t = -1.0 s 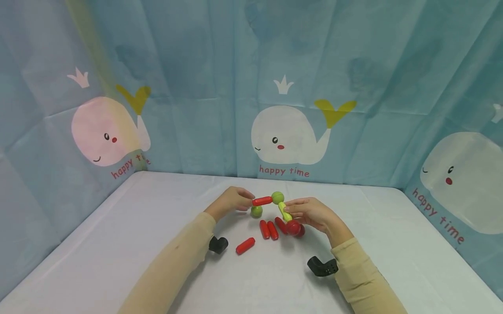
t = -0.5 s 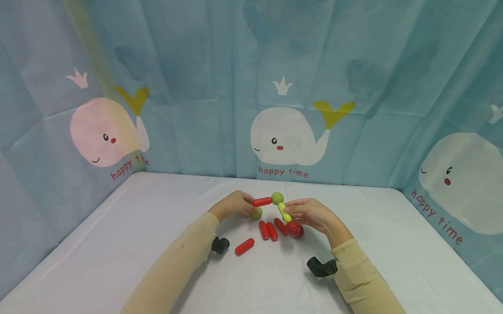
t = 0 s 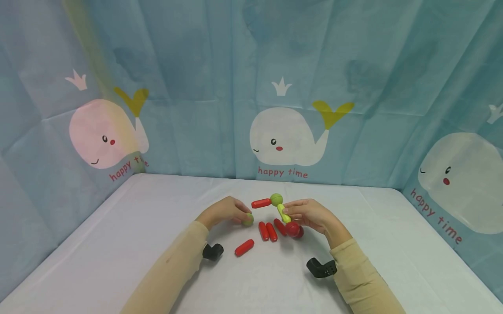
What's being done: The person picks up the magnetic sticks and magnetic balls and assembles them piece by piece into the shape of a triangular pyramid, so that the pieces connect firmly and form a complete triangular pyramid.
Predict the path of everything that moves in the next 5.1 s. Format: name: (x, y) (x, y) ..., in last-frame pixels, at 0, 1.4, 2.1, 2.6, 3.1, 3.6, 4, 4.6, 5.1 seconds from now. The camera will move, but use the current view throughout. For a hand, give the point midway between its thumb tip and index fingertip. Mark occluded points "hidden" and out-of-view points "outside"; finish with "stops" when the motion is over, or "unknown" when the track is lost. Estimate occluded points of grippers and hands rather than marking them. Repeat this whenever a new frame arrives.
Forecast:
joined chain of magnetic sticks and balls: (283, 213) (283, 213) (282, 213) (282, 211) (279, 204) (280, 204) (280, 201) (278, 203) (278, 206)
green magnetic ball: (248, 220) (244, 215) (245, 211) (245, 209) (243, 205) (245, 207) (245, 206) (248, 208) (248, 211)
left hand: (246, 219) (241, 215) (241, 209) (244, 208) (241, 204) (243, 206) (243, 205) (244, 208) (245, 210)

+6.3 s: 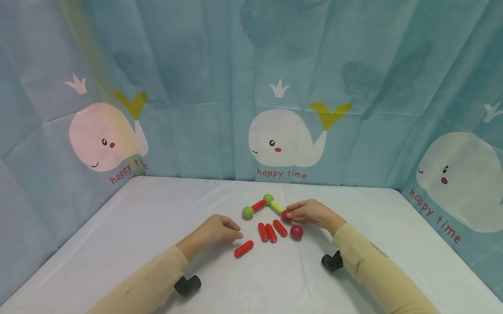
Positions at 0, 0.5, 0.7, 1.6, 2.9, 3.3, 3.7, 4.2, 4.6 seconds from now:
red magnetic stick: (244, 249) (244, 249) (244, 249) (246, 244) (271, 216) stops
left hand: (235, 237) (239, 245) (239, 248) (239, 247) (264, 219) (265, 218) (252, 203) (239, 208) (242, 210)

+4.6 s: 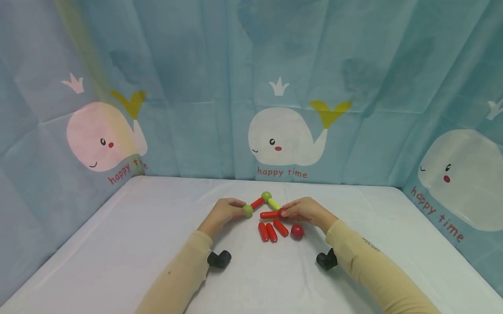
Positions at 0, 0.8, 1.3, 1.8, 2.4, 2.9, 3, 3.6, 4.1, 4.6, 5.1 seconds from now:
red magnetic ball: (297, 232) (297, 232) (297, 232) (297, 232) (297, 232) (297, 232) (296, 233) (290, 239) (293, 242) (289, 239) (284, 237)
left hand: (242, 210) (244, 212) (244, 212) (244, 213) (244, 213) (244, 213) (244, 213) (245, 214) (242, 209) (258, 212) (264, 217)
right hand: (277, 213) (277, 212) (275, 213) (274, 213) (276, 213) (281, 221) (280, 223) (276, 230) (277, 233) (274, 228) (269, 225)

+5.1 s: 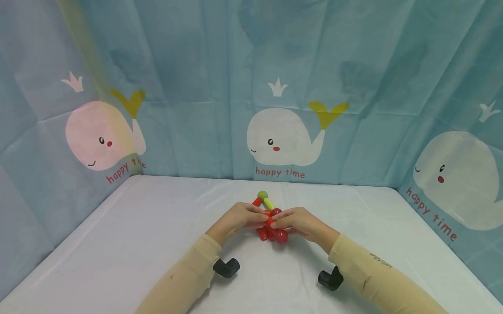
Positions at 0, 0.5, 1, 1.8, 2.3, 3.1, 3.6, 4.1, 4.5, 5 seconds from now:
red magnetic stick: (271, 223) (269, 218) (267, 213) (257, 201) (254, 200) (251, 197) (255, 198) (257, 200) stops
red magnetic ball: (281, 235) (278, 230) (276, 226) (283, 227) (284, 230) (284, 233) stops
left hand: (263, 216) (260, 210) (259, 208) (250, 196) (248, 194) (247, 193) (253, 194) (255, 197) (255, 200) (251, 202)
right hand: (267, 224) (268, 226) (267, 223) (274, 225) (275, 229) stops

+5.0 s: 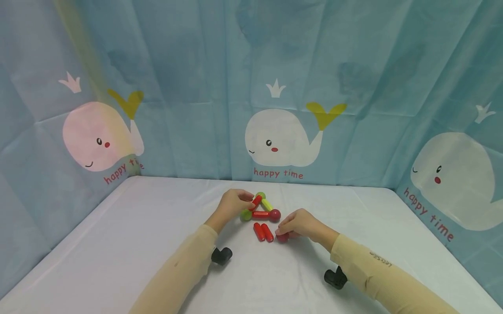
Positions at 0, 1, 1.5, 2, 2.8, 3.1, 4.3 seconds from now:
left hand: (249, 203) (241, 212) (241, 212) (242, 212) (238, 210) (246, 216) (256, 225)
right hand: (272, 233) (267, 226) (263, 230) (262, 232) (264, 232) (263, 231) (270, 237)

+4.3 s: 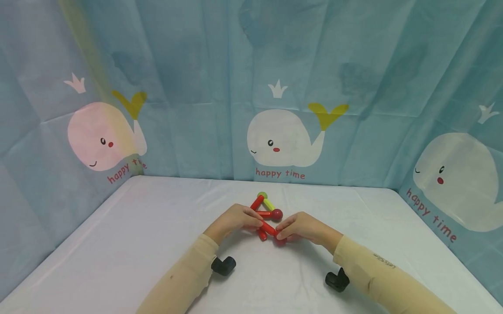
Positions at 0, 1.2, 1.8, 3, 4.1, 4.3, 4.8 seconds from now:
red magnetic stick: (268, 229) (262, 215) (262, 215) (248, 201) (262, 208) (263, 208) (267, 205)
red magnetic ball: (281, 238) (281, 240) (278, 245) (269, 251) stops
left hand: (258, 224) (252, 212) (251, 211) (237, 200) (251, 205) (253, 207) (255, 209)
right hand: (271, 236) (272, 238) (268, 243) (259, 245) (262, 210) (263, 209) (266, 202)

